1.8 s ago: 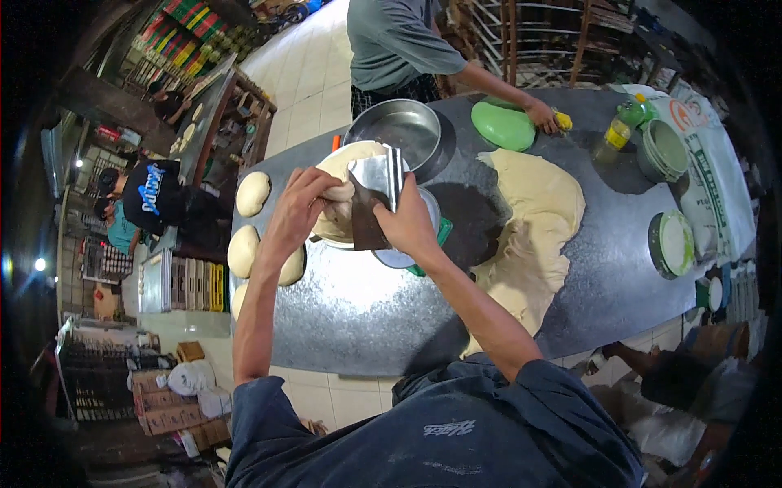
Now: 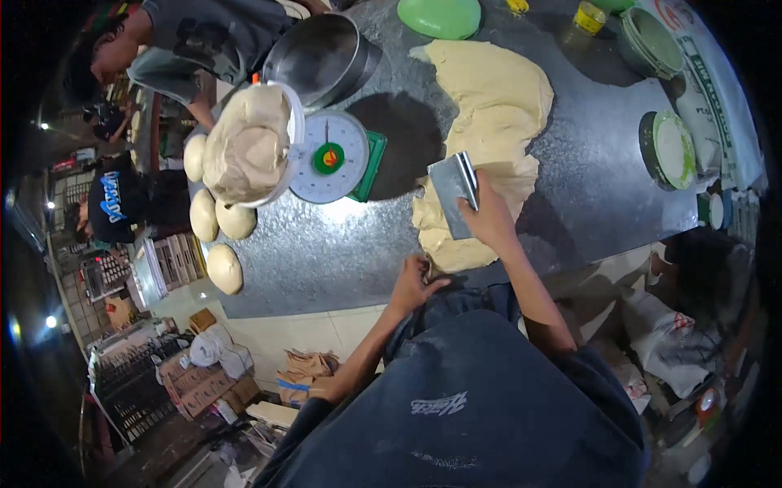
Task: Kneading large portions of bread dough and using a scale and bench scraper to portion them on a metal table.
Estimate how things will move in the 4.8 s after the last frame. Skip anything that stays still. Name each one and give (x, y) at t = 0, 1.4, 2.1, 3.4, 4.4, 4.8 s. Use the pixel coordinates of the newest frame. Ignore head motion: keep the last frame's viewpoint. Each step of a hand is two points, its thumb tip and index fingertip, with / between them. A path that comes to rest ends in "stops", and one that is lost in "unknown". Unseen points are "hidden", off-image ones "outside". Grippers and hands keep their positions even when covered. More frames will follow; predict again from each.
metal bench scraper: (453, 193) (445, 217) hidden (432, 228) stops
pale dough portion: (248, 146) (248, 146) (248, 146) (256, 270) (288, 286) (313, 284)
left hand: (440, 275)/(422, 258) (321, 246)/(314, 243) (311, 255)/(307, 247) (253, 278)/(256, 268) (275, 275)/(292, 273) (311, 296)/(322, 293)
right hand: (461, 197)/(474, 173) (449, 208)/(467, 192) (281, 191)/(287, 137) (277, 274)/(282, 249) (279, 290)/(295, 270) (327, 308)/(331, 291)

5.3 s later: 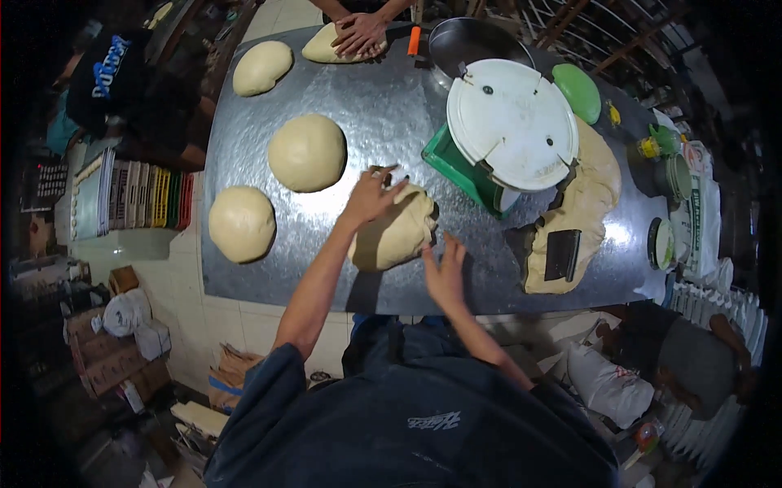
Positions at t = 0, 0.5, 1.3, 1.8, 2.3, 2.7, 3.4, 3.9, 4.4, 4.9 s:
metal bench scraper: (562, 255) (562, 255) (562, 255) (562, 255) (562, 255) (562, 255) (538, 256) (585, 221) (566, 236) (542, 248)
pale dough portion: (393, 228) (376, 224) (397, 229) (392, 244) (287, 156) (234, 137) stops
pale dough portion: hidden hidden hidden hidden hidden hidden hidden hidden (541, 269) (520, 274)
large slab of dough: (584, 205) (584, 205) (584, 205) (584, 205) (584, 205) (584, 205) (584, 205) (592, 203) (595, 173) (595, 173)
left hand: (399, 188)/(392, 173) (351, 204)/(361, 207) (387, 188)/(382, 186) (347, 242)/(348, 237) (182, 203)/(199, 180) (239, 212)/(237, 203) (439, 230)/(437, 222) (564, 244)/(554, 224) (501, 296)/(488, 286) (496, 264)/(484, 260)
right hand: (421, 246)/(442, 232) (363, 247)/(386, 216) (416, 203)/(427, 198) (427, 208)/(433, 204) (337, 103)/(299, 115) (296, 154)/(311, 154) (528, 266)/(552, 249) (588, 235)/(592, 222) (560, 249)/(567, 236) (535, 263)/(541, 248)

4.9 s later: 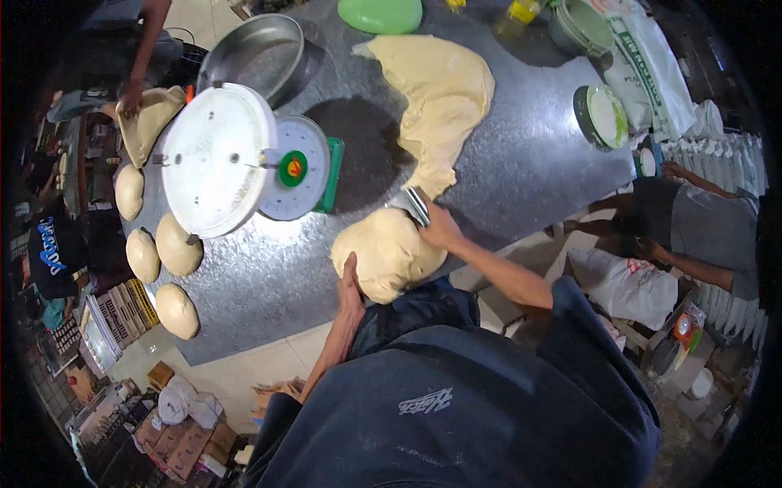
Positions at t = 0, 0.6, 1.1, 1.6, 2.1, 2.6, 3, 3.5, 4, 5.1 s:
metal bench scraper: (412, 206) (258, 77) (419, 125) (441, 150) (285, 151) (204, 253) (214, 242) (217, 303) (420, 179) (182, 237)
pale dough portion: (386, 253) (199, 169) (214, 155) (214, 155) (203, 171) (188, 194) stops
fist-sized dough chunk: hidden hidden hidden hidden hidden (278, 227) (239, 411) (280, 473) (351, 234) (390, 153)
left hand: (349, 259)/(351, 252) (136, 159)/(167, 144) (169, 311)/(164, 304) (303, 201)/(266, 174) (219, 236)/(200, 238) (277, 238)/(260, 212) (300, 404)/(284, 382) outside (344, 274)/(323, 210) (178, 274)/(168, 259)
right hand: (417, 223)/(419, 203) (271, 97)/(284, 76) (405, 132)/(419, 122) (439, 158)/(454, 145) (312, 160)/(318, 126) (224, 214)/(213, 214) (213, 210)/(210, 208) (232, 281)/(214, 275) (421, 196)/(428, 178) (192, 238)/(198, 211)

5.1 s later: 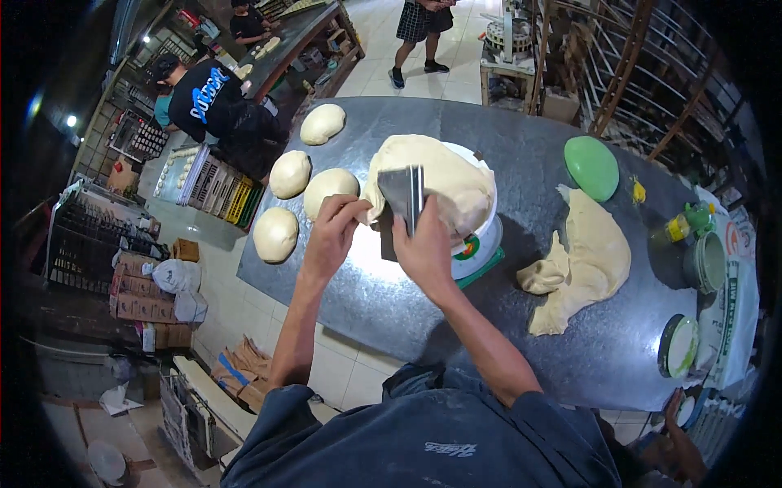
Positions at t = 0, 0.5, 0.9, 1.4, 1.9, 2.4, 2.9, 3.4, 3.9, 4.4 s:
metal bench scraper: (401, 205) (368, 319) (580, 320) (566, 274) stops
pale dough portion: (436, 181) (436, 181) (436, 181) (417, 194) (294, 204) (325, 276) (324, 280) (366, 321) (365, 287) (343, 302)
small dough scrap: (369, 210) (288, 194) hidden hidden hidden hidden hidden hidden hidden hidden
left hand: (357, 219)/(367, 204) (274, 203)/(254, 175) (524, 348)/(532, 319) (446, 324)/(442, 311) (351, 290)/(382, 279) (305, 291)/(283, 285) (297, 270)/(313, 273) (356, 335)/(368, 342) (366, 255)/(364, 247) (343, 277)/(352, 284)
right hand: (402, 212)/(420, 201) (375, 332)/(379, 311) (577, 321)/(592, 315) (451, 168)/(478, 145) (291, 192)/(319, 176) (338, 299)/(354, 267) (302, 278)/(315, 260) (364, 349)/(377, 336) (389, 264)/(404, 271) (344, 296)/(365, 285)

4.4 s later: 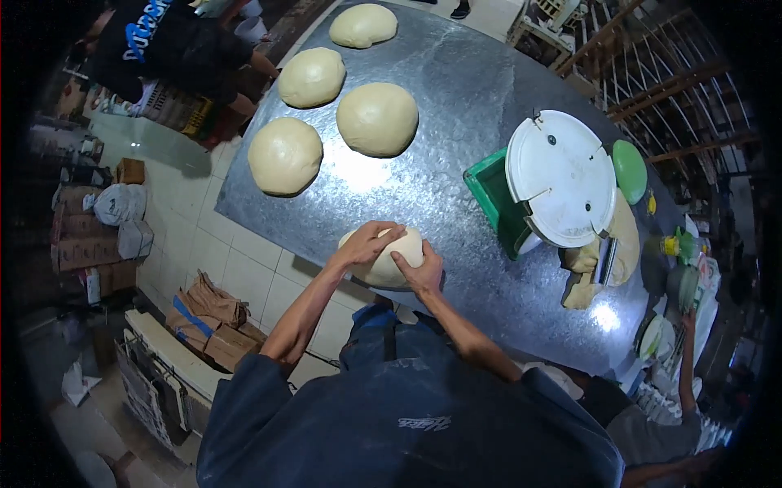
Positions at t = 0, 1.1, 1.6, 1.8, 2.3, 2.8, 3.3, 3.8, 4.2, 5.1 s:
metal bench scraper: (605, 261) (605, 261) (605, 261) (605, 261) (605, 261) (605, 261) (590, 243) (585, 266) (628, 295) (638, 297)
pale dough portion: (385, 256) (383, 219) (373, 229) (368, 185) (416, 41) (505, 71) stops
large slab of dough: (623, 244) (623, 244) (623, 244) (623, 244) (623, 244) (623, 244) (623, 244) (623, 244) (592, 249) (573, 291)
green scale with white tray: (541, 189) (541, 189) (541, 189) (541, 189) (541, 189) (538, 180) (556, 169) (582, 182) stops
left hand: (402, 229)/(400, 234) (394, 175)/(386, 178) (331, 234)/(347, 238) (331, 180)/(358, 181) (342, 124)/(343, 120) (492, 234)/(494, 205) (522, 192)/(508, 163) (641, 234)/(641, 221) (619, 219)/(605, 187) (592, 281)/(597, 251)
right hand: (394, 251)/(417, 238) (406, 180)/(423, 181) (401, 204)/(401, 208) (414, 168)/(390, 176) (474, 71)/(459, 70) (505, 287)/(504, 292) (574, 240)/(591, 241) (566, 261)/(580, 248) (621, 290)/(625, 295) (627, 294)/(636, 290)

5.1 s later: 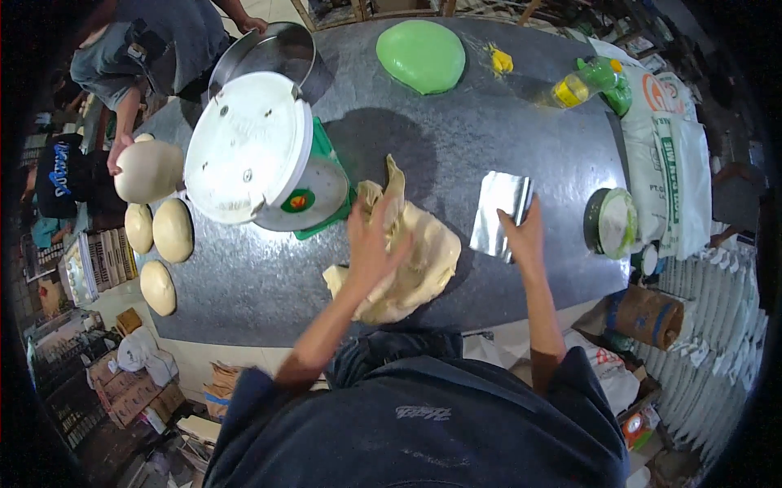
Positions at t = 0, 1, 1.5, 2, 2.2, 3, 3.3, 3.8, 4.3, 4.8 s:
metal bench scraper: (501, 215) (386, 272) (362, 301) (345, 320) (331, 312) (319, 150) (425, 283) (385, 281) (192, 172) (357, 268)
pale dough portion: hidden (356, 295) (328, 324) (313, 333) (308, 326) (230, 165) (225, 150) stops
large slab of dough: (401, 259) (369, 314) stops
small dough scrap: hidden hidden hidden hidden hidden hidden hidden hidden (201, 228) (276, 250)
left hand: (406, 239)/(384, 203) (371, 268)/(354, 243) (317, 330)/(294, 313) (293, 333)/(278, 322) (285, 319)/(288, 314) (185, 147)/(198, 137) (191, 201)/(170, 178) (260, 202)/(207, 185) (197, 239)/(190, 233) (292, 280)/(273, 264)
right hand: (498, 210)/(519, 191) (397, 270)/(413, 250) (380, 296)/(394, 280) (360, 315)/(374, 297) (341, 314)/(355, 296) (330, 131)/(349, 109) (441, 253)/(458, 245) (386, 257)/(414, 233) (217, 192)/(221, 166) (359, 263)/(378, 240)

